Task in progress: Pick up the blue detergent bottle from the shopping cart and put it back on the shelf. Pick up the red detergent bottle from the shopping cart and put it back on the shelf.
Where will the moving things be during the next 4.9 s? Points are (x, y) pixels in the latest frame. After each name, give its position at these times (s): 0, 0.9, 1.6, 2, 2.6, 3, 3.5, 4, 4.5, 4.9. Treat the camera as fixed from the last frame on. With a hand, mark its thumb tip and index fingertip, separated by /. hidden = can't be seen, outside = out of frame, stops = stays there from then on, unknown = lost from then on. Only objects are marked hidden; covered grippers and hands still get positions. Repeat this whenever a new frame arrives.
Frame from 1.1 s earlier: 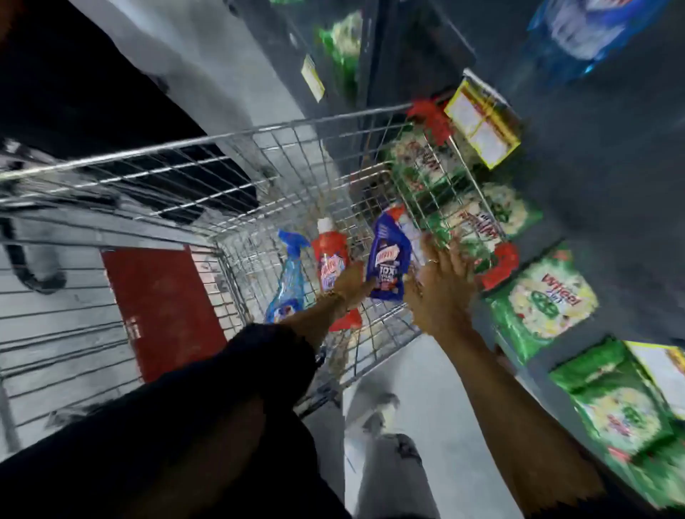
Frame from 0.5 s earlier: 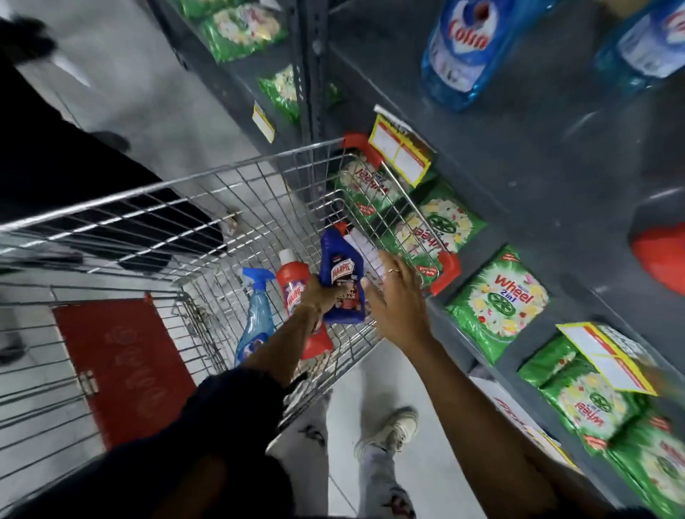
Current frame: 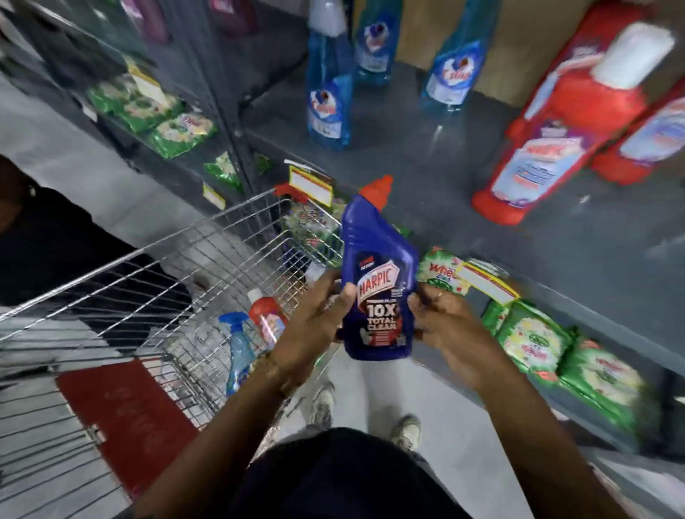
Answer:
dark blue Harpic detergent bottle: (378, 280) outside outside outside stops
red Harpic detergent bottle: (269, 319) (269, 319) (269, 319) (269, 319) (269, 319) (279, 328) (298, 258) (525, 298) (667, 228) (672, 210)
left hand: (353, 287)/(363, 275) outside outside (533, 271)/(543, 250) (270, 334)/(253, 339) (284, 332)/(282, 332) (291, 274)/(288, 252) (501, 298)/(517, 280) (663, 235)/(678, 213) (655, 217)/(664, 194)
right hand: (404, 297)/(392, 292) outside outside (595, 292)/(586, 276) (306, 312)/(307, 310) (305, 306)/(302, 302) (306, 290)/(306, 275) (540, 353)/(521, 330) (652, 276)/(657, 254) (661, 255)/(677, 232)

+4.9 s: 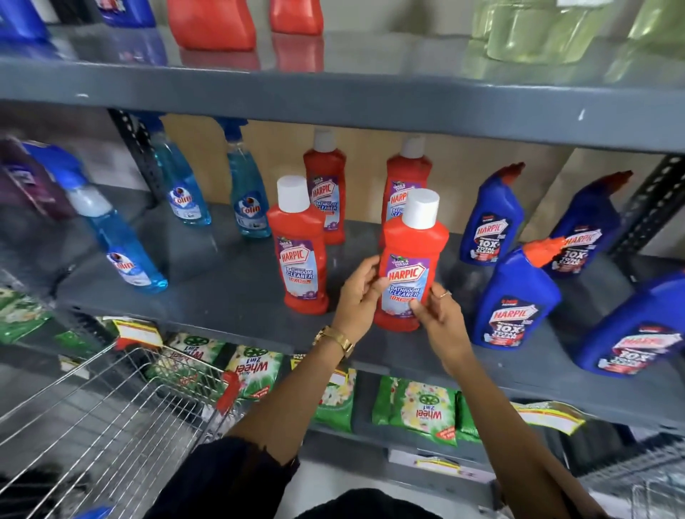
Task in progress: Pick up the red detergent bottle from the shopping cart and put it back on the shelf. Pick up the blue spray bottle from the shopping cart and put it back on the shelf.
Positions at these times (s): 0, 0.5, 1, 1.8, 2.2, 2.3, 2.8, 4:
blue Colin spray bottle: (94, 514) (94, 514) (94, 514) outside (40, 493) (31, 458) (134, 342) (208, 235)
left hand: (386, 279)/(387, 261) (305, 340)/(308, 318) outside outside outside outside/(47, 486) (130, 393)/(138, 360) (204, 271)/(197, 244)
right hand: (410, 303)/(412, 283) (335, 358)/(339, 334) (112, 495)/(125, 492) (128, 510)/(133, 506) (88, 482)/(93, 474) (75, 468)/(80, 468) (164, 368)/(155, 362) (218, 260)/(231, 246)

